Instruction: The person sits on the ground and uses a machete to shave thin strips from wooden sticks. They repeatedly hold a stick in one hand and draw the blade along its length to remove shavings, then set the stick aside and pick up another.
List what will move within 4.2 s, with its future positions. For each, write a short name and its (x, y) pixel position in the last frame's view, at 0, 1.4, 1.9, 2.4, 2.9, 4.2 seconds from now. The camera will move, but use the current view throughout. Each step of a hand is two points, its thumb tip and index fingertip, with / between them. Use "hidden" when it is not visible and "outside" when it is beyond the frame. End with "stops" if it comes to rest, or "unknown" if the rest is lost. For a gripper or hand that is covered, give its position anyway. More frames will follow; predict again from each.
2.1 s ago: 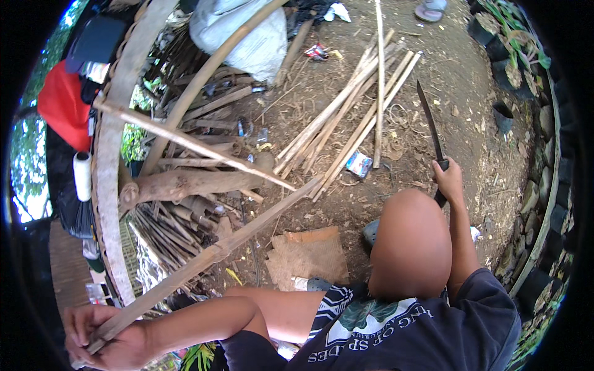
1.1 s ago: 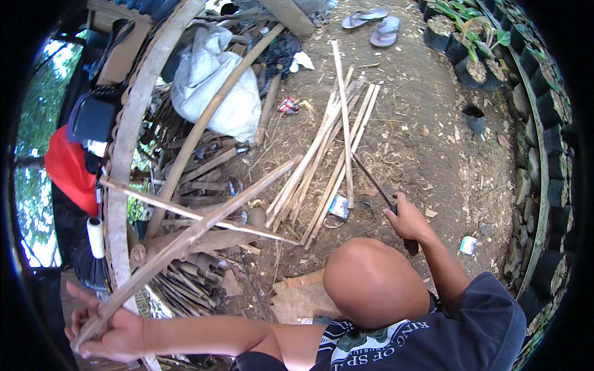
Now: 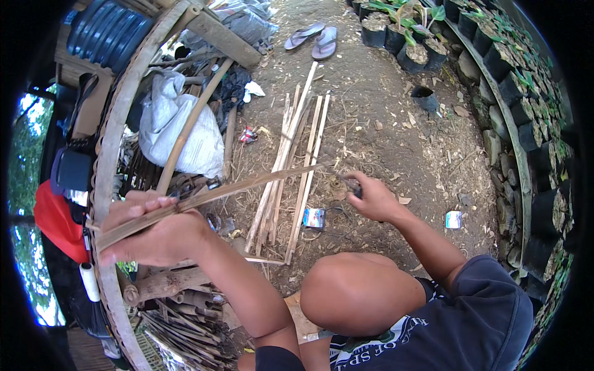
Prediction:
flat bamboo strip: (218, 193) (247, 210) (225, 188) (226, 185) (228, 192) (229, 198)
machete with black handle: (320, 165) (315, 193) (306, 187) (319, 171) (328, 171) (308, 174)
left hand: (100, 266)/(126, 209) (129, 319)/(147, 268) (96, 238)/(124, 220) (92, 216)/(121, 209) (92, 240)/(119, 224) (100, 245)/(128, 229)
right hand: (347, 194)/(351, 180) (347, 202)/(354, 199) (332, 199)/(338, 195) (334, 192)/(344, 189) (342, 188)/(351, 190) (332, 203)/(342, 194)

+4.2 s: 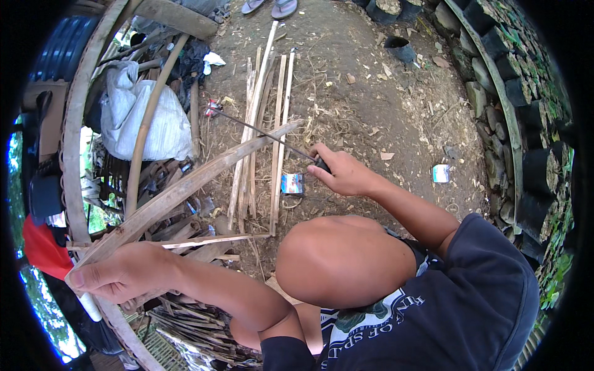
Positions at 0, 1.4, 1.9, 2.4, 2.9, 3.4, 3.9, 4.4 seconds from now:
flat bamboo strip: (186, 187) (198, 182) (198, 186) (221, 200) (201, 195) (148, 144) (155, 137) (166, 140)
machete with black handle: (277, 140) (312, 135) (307, 151) (313, 134) (276, 113) (295, 125) (311, 128) (300, 122)
left hand: (71, 277)/(94, 248) (72, 291)/(104, 266) (97, 321)/(104, 265) (130, 346)/(135, 292) (109, 332)/(113, 270) (45, 243)/(75, 165) (40, 227)/(73, 155) (45, 236)/(69, 176)
right hand: (307, 169)/(317, 157) (324, 156)/(332, 149) (317, 167)/(318, 153) (315, 157)/(323, 148) (319, 148)/(324, 147) (318, 144)/(327, 143) (328, 140)/(335, 140) (325, 138)/(333, 138)

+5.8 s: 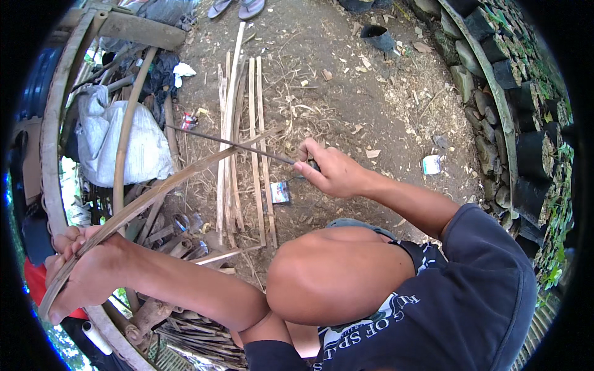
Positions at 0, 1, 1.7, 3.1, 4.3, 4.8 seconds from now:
flat bamboo strip: (158, 191) (152, 179) (159, 202) (186, 210) stops
machete with black handle: (258, 152) (265, 120) (266, 145) (253, 165) (306, 151) (300, 140)
left hand: (66, 334)/(68, 265) (38, 278)/(54, 235) (68, 346)/(66, 273) (104, 368)/(101, 311) outside/(109, 317) (99, 358)/(100, 309)
right hand: (302, 162)/(312, 157) (292, 143)/(302, 141) (296, 160)/(305, 153) (305, 184)/(313, 174) (319, 158)/(324, 152) (317, 160)/(327, 155)

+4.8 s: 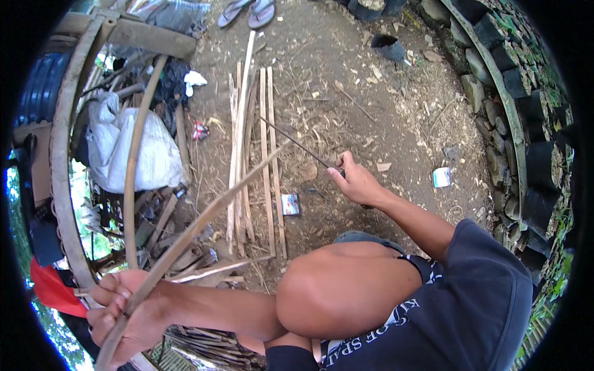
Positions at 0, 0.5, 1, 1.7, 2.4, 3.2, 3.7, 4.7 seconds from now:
flat bamboo strip: (197, 226) (187, 227) (176, 219) (172, 205) (172, 214) (168, 225) (163, 223) (198, 250)
machete with black handle: (311, 153) (315, 160) (328, 163) (306, 181) (296, 168) (306, 173) (312, 174) (319, 152)
left hand: (108, 362)/(111, 318) (110, 366)/(106, 307) (81, 334)/(85, 288) (58, 282)/(64, 263) (65, 296)/(77, 273) (71, 303)/(91, 284) (66, 299)/(83, 275) (140, 347)/(138, 320)
right hand: (328, 174)/(338, 168) (331, 180)/(339, 177) (339, 175)/(350, 173) (310, 181)/(317, 180) (317, 187)/(326, 181) (313, 179)/(323, 173) (321, 181)/(330, 175) (324, 168)/(334, 163)

